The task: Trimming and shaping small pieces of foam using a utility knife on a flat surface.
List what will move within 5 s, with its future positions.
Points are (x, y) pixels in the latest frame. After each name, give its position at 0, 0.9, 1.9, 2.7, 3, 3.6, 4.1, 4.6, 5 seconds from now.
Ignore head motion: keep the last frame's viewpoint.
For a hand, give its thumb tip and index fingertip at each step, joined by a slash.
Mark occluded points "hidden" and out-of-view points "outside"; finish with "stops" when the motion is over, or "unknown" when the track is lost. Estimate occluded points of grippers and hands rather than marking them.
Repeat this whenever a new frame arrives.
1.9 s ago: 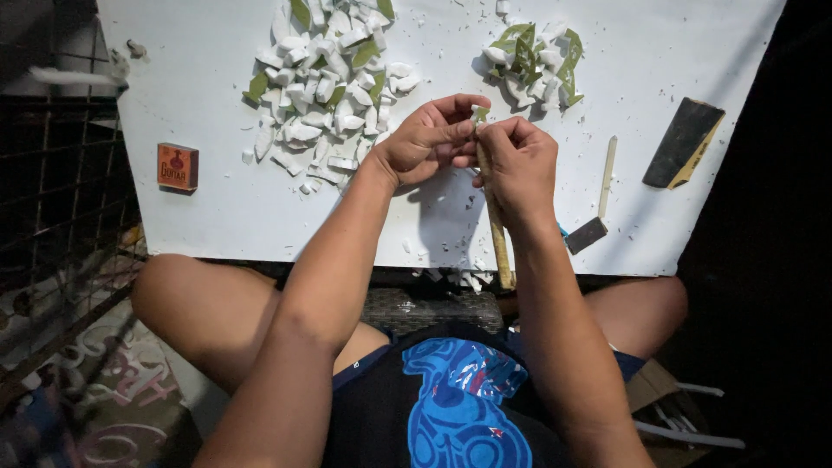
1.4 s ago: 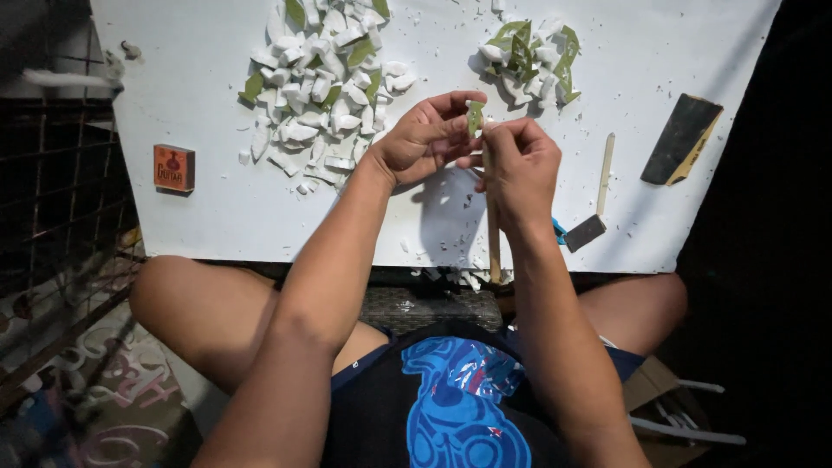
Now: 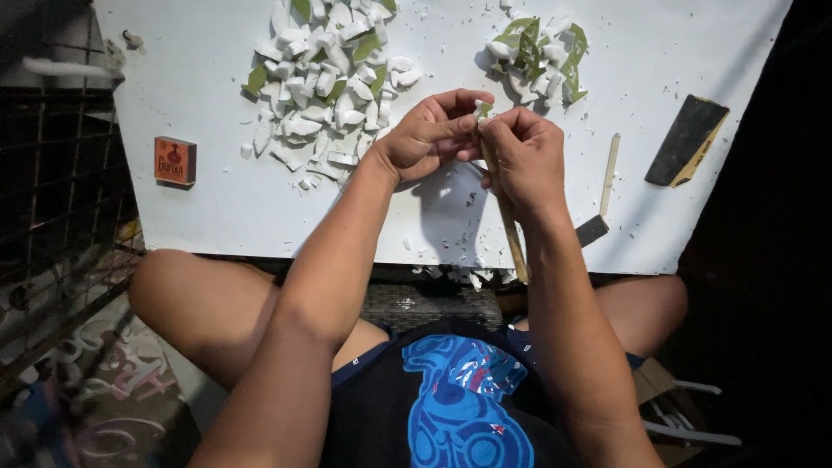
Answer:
small green and white foam piece: (482, 112) (479, 106) (478, 116) (478, 116) (476, 114) (477, 103) (479, 111) (489, 124) (480, 134)
long wooden sanding stick: (504, 208) hidden (503, 216) (502, 217) (497, 216) (498, 220) (516, 231) (505, 206) (497, 207)
left hand: (473, 117)/(487, 97) (471, 117)/(485, 95) (468, 123)/(486, 97) (467, 127)/(482, 99) (467, 127)/(480, 98) (467, 117)/(487, 88) (465, 116)/(484, 87) (485, 142)/(482, 107) (475, 130)/(477, 129)
right hand: (485, 126)/(485, 136) (482, 141)/(477, 124) (482, 130)/(486, 145) (480, 129)/(486, 146) (484, 126)/(487, 142) (486, 131)/(489, 134) (512, 160)/(511, 163) (502, 114)/(522, 106) (494, 123)/(510, 122)

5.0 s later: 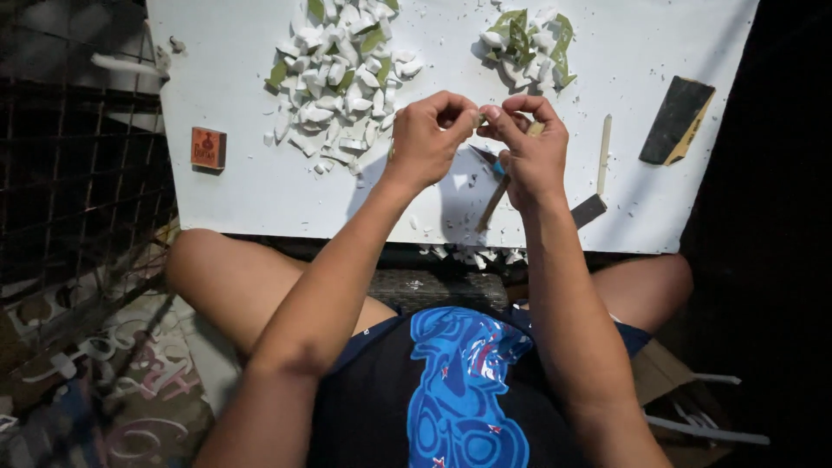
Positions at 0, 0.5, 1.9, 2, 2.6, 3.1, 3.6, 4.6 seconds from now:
small green and white foam piece: (480, 120) (482, 115) (477, 108) (477, 109) (470, 120) (465, 118) (469, 118) (464, 113)
long wooden sanding stick: (499, 191) (499, 191) (491, 185) (494, 185) (523, 187) (506, 190) (500, 190) hidden
left hand: (475, 116)/(476, 115) (467, 119)/(470, 114) (465, 103)/(470, 107) (460, 103)/(472, 103) (460, 125)/(476, 102) (458, 129)/(467, 101) (468, 130)/(470, 110) (459, 122)/(469, 103)
right hand: (494, 109)/(509, 108) (497, 112)/(515, 110) (495, 111)/(510, 112) (498, 110)/(514, 109) (540, 121)/(530, 120) (502, 133)/(504, 131) (492, 122)/(491, 129) (483, 124)/(487, 130)

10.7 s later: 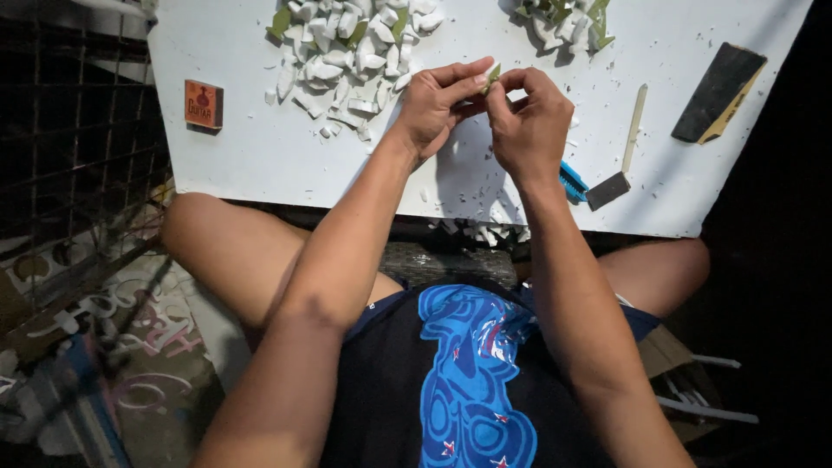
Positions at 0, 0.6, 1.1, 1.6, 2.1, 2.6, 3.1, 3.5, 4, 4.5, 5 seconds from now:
small green and white foam piece: (491, 78) (490, 80) (490, 79) (493, 80) (489, 77) (489, 77) (486, 76) (483, 69) (480, 59) stops
left hand: (482, 84)/(491, 66) (481, 85)/(492, 67) (480, 84)/(491, 67) (482, 85)/(492, 67) (480, 83)/(491, 60) (482, 83)/(491, 59) (483, 91)/(488, 62) (476, 86)/(483, 59) (471, 75)/(477, 47) stops
right hand: (497, 84)/(496, 91) (496, 92)/(497, 90) (497, 86)/(496, 92) (494, 87)/(495, 91) (502, 81)/(505, 89) (498, 80)/(501, 87) (515, 75)/(515, 79) (503, 70)/(505, 77) (491, 71)/(493, 78) stops

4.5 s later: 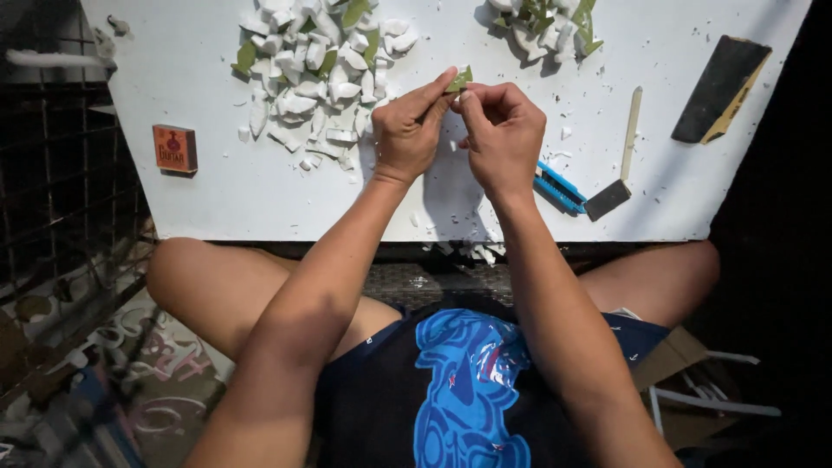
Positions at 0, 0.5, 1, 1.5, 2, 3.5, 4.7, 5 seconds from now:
right hand: (465, 94)/(464, 96) (463, 96)/(464, 100) (462, 96)/(460, 100) (463, 95)/(461, 103) (469, 91)/(471, 102) (463, 94)/(465, 102) (460, 97)/(455, 81) (500, 136)/(507, 134)

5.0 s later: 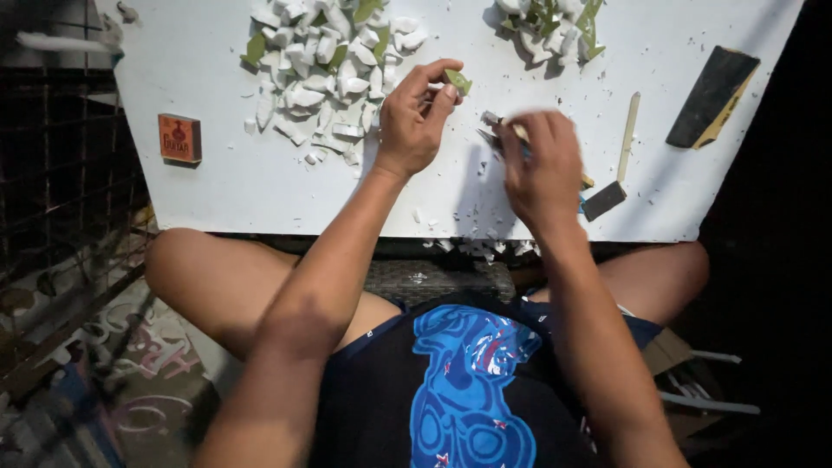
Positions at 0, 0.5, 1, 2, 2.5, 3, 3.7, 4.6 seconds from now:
small green and white foam piece: (456, 82) (463, 82) (472, 82) (473, 88) (471, 88) (472, 88) (471, 89) (461, 45)
blue utility knife: (524, 152) (534, 179) (526, 142) (520, 140) (517, 139) (518, 146) hidden (515, 138)
left hand: (453, 89)/(461, 67) (455, 87)/(476, 48) (461, 85)/(487, 62) (467, 93)/(490, 71) (462, 93)/(487, 69) (464, 94)/(488, 67) (465, 91)/(488, 69) (477, 75)/(476, 4)
right hand: (503, 131)/(510, 128) (522, 185)/(529, 154) (508, 133)/(510, 101) (506, 134)/(483, 93) (504, 130)/(491, 88) (506, 131)/(487, 89) (500, 132)/(478, 88) (511, 166)/(514, 158)

